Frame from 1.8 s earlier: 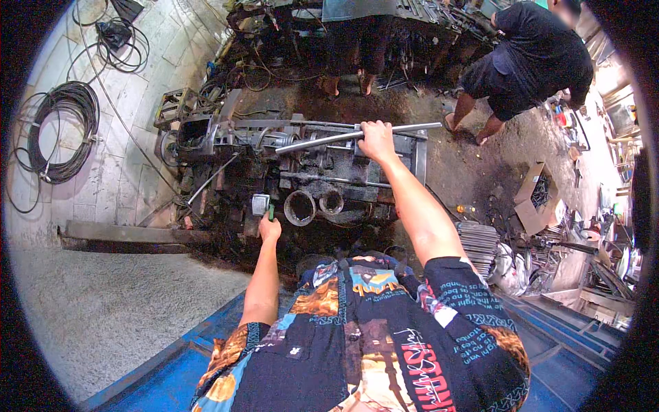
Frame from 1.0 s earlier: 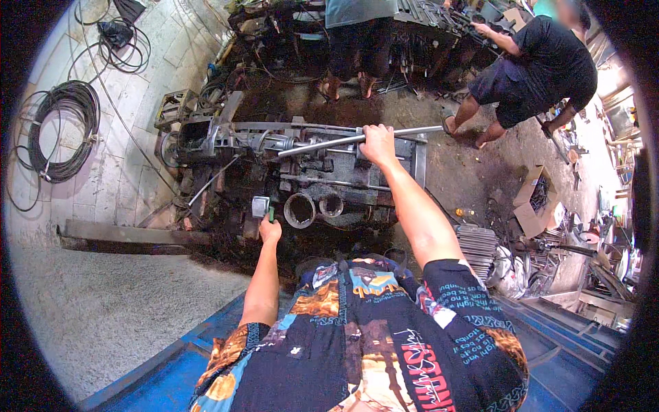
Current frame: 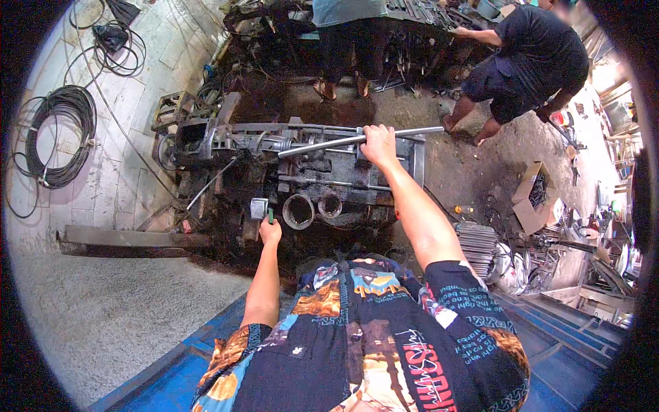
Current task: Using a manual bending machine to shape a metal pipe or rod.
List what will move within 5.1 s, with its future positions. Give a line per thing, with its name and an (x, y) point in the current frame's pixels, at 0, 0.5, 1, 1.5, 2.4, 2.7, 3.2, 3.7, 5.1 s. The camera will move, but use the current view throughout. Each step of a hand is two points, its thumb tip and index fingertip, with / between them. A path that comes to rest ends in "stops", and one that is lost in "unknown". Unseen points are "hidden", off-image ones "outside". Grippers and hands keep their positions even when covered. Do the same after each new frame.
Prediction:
long silver metal pipe: (359, 138) (360, 138) (360, 139) (362, 139) (365, 140) (366, 140) (372, 142) (370, 141) (386, 143)
right hand: (366, 143)/(367, 135) (366, 143)/(368, 135) (367, 143)/(368, 135) (369, 144)/(370, 135) (372, 143)/(372, 135) (373, 144)/(374, 136) (381, 146)/(382, 138) (386, 146)/(387, 137) (424, 146)/(427, 141)

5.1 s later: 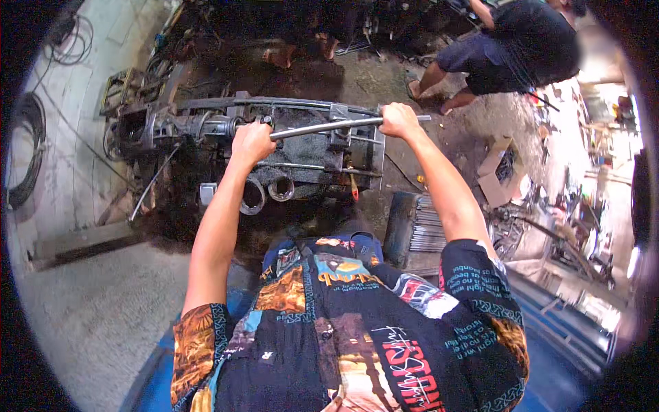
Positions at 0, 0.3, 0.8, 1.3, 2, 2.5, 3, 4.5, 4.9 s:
long silver metal pipe: (340, 125) (334, 128) (338, 124) (326, 118) (323, 118) (327, 126) (328, 134) (328, 123) (319, 112)
left hand: (269, 141)/(263, 140) (263, 142)/(253, 144) (264, 144)/(255, 144) (266, 142)/(254, 143) (272, 140)/(258, 139) (271, 160)/(265, 158) (277, 171)/(270, 168) (233, 244)/(245, 244) (210, 226)/(222, 227)
right hand: (384, 126)/(388, 121) (375, 128)/(378, 122) (388, 122)/(390, 116) (388, 114)/(391, 106) (390, 104)/(393, 99) (389, 97)/(392, 98) (384, 93)/(387, 93) (369, 136)/(374, 129) (333, 124)/(340, 114)

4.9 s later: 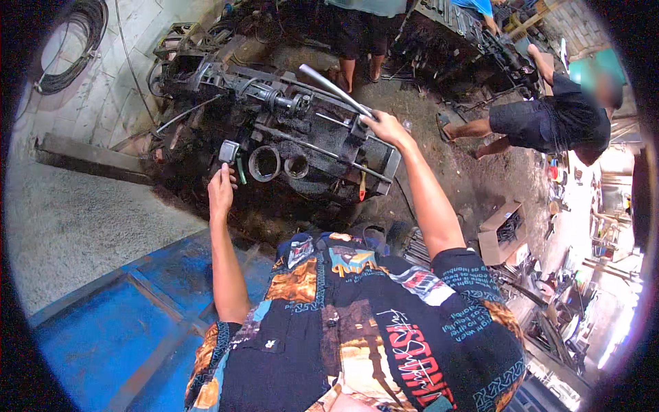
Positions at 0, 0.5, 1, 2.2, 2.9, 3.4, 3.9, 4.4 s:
long silver metal pipe: (355, 105) (368, 116) stops
short thin metal rod: (332, 118) (332, 118) (332, 118) (332, 150) (358, 98) (362, 128) (342, 149) (341, 172)
left hand: (225, 165)/(233, 174) (234, 178)/(239, 187) (253, 185)/(248, 190) (267, 173)/(263, 178) (272, 163)/(268, 165) (314, 154)/(314, 148) (318, 146)/(319, 144) (328, 160)/(324, 165)
right hand: (364, 118)/(373, 115) (361, 151)/(365, 141) (375, 148)/(377, 140) (340, 180)/(342, 183) (344, 138)/(336, 129) (351, 131)/(350, 130) (366, 160)/(370, 147) (354, 186)/(356, 176)

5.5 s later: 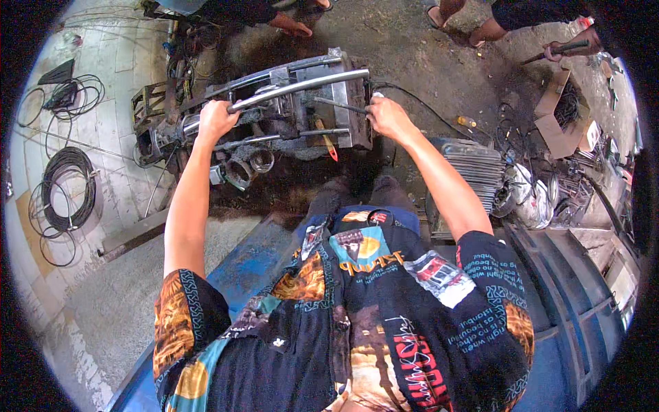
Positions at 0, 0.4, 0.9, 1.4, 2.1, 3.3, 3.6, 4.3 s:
long silver metal pipe: (283, 91) (305, 87) (318, 86) (307, 90) (295, 90) stops
short thin metal rod: (348, 107) (353, 101) (374, 101) (366, 98) (347, 106) (350, 91) (354, 90) (361, 90)
left hand: (240, 110)/(231, 112) (260, 99)/(249, 109) (269, 93)/(258, 103) (271, 99)/(260, 92) (299, 101)/(302, 103) (301, 96)/(305, 99) (307, 94)/(310, 96) (309, 91)/(314, 93)
right hand: (372, 116)/(375, 115) (375, 108)/(378, 108) (375, 102)/(375, 103) (355, 97)/(354, 97) (356, 104)/(350, 96) (363, 87)/(361, 93) (372, 86)/(369, 93) (383, 88)/(376, 90)

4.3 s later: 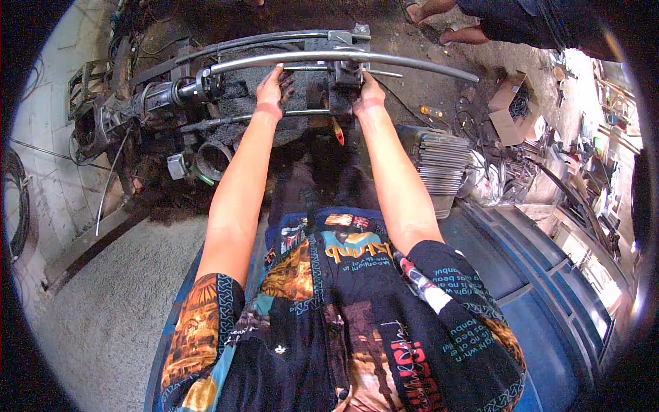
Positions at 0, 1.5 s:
short thin metal rod: (343, 69) (356, 65)
left hand: (281, 65)/(284, 67) (246, 103)/(251, 89)
right hand: (360, 68)/(351, 69) (325, 102)/(330, 90)

